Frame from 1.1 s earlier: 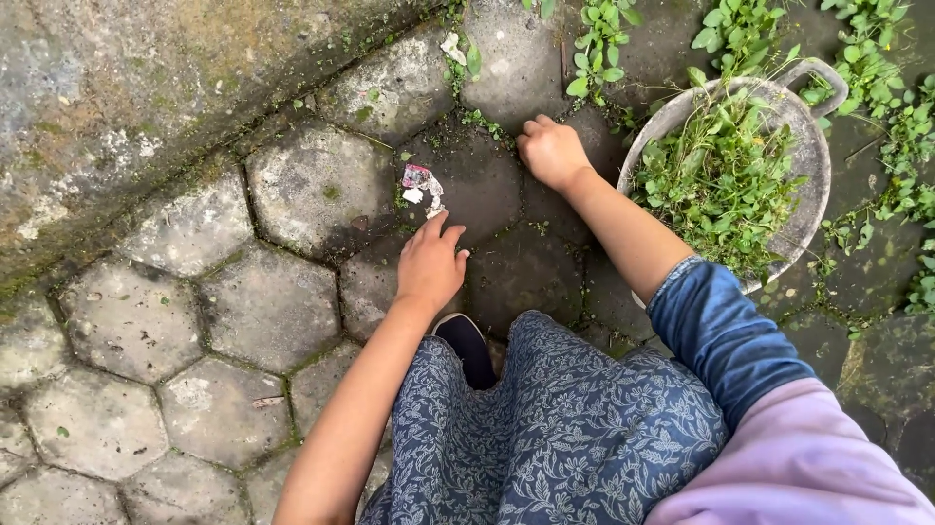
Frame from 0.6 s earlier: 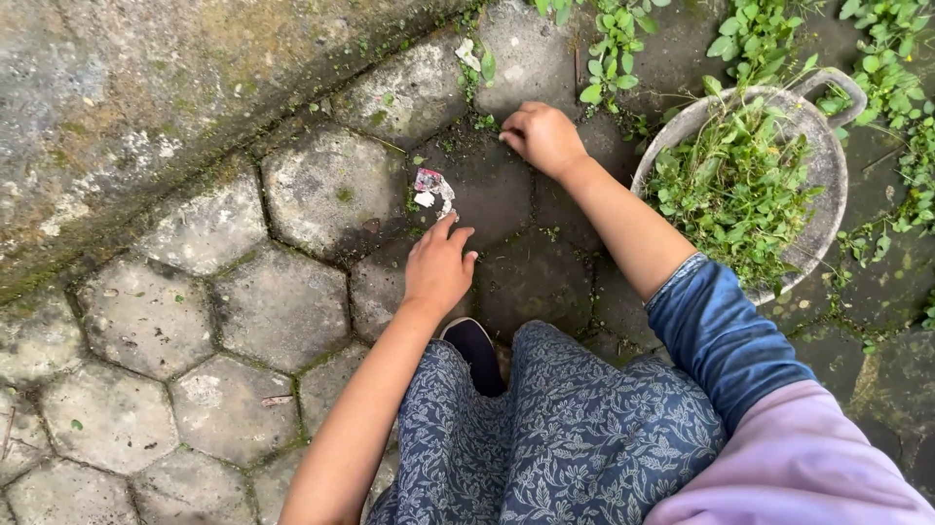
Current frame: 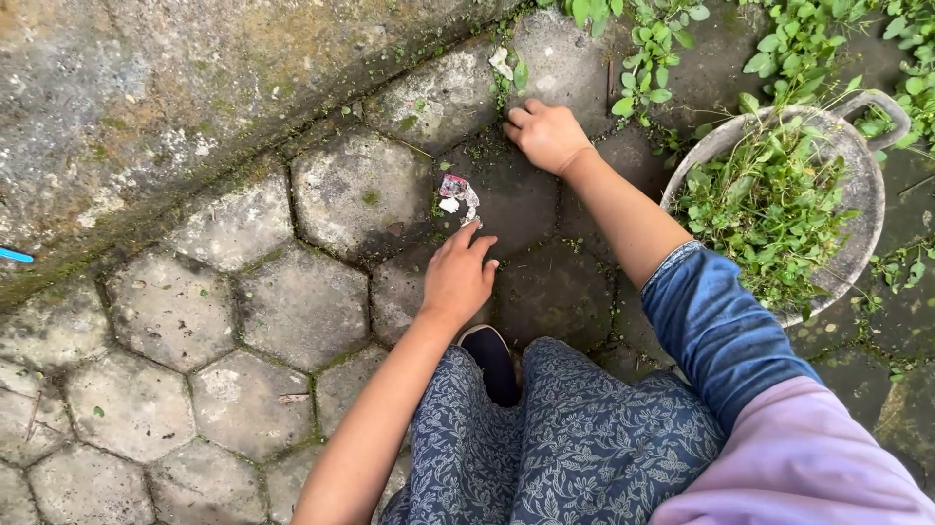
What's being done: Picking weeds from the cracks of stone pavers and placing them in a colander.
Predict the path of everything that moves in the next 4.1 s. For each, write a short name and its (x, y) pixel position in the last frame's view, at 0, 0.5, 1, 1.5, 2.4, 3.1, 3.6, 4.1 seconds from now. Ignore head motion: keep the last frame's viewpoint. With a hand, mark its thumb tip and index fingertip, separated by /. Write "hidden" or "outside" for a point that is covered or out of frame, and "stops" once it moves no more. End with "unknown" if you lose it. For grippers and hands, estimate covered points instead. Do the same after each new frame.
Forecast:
small weed sprig with white scrap: (508, 67) (524, 65) (533, 65) (624, 98) hidden hidden hidden hidden
leafy green weed: (650, 63) (650, 63) (650, 63) (650, 63) (650, 63) (677, 60) (676, 48) (675, 51)
right hand: (521, 137)/(511, 130) (515, 82)/(532, 47) (533, 82)/(535, 67) (635, 111)/(639, 97) (625, 135)/(633, 90) (689, 73)/(692, 75) (654, 99)/(660, 56) (672, 90)/(663, 76)

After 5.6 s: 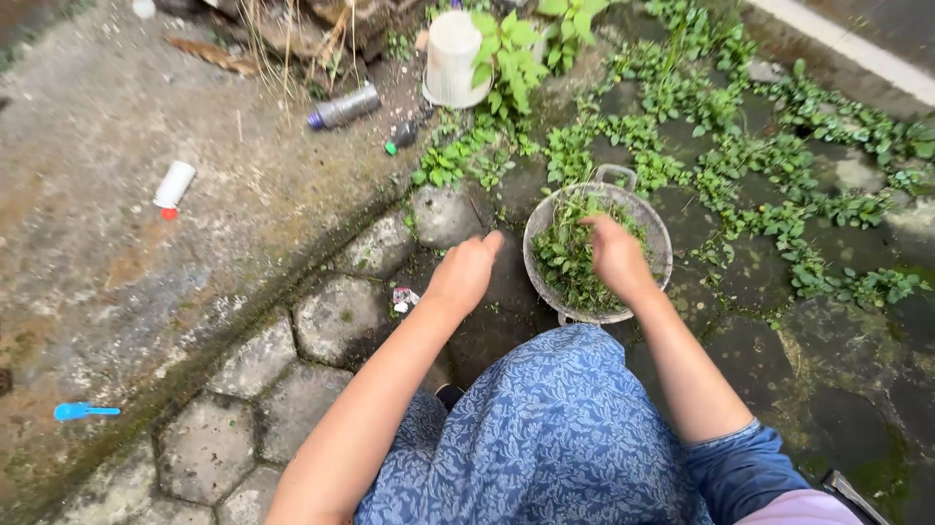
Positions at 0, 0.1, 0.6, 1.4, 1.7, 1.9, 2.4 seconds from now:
left hand: (490, 261)/(486, 258) (495, 262)/(500, 233) (556, 254)/(526, 197) (521, 177)/(546, 199) (543, 164)/(556, 147) (615, 226)/(613, 186) (534, 189)/(524, 127)
right hand: (595, 229)/(590, 229) (576, 247)/(572, 239) (528, 246)/(525, 232) (543, 214)/(542, 176) (531, 214)/(525, 219) (597, 189)/(537, 177) (603, 202)/(613, 173)

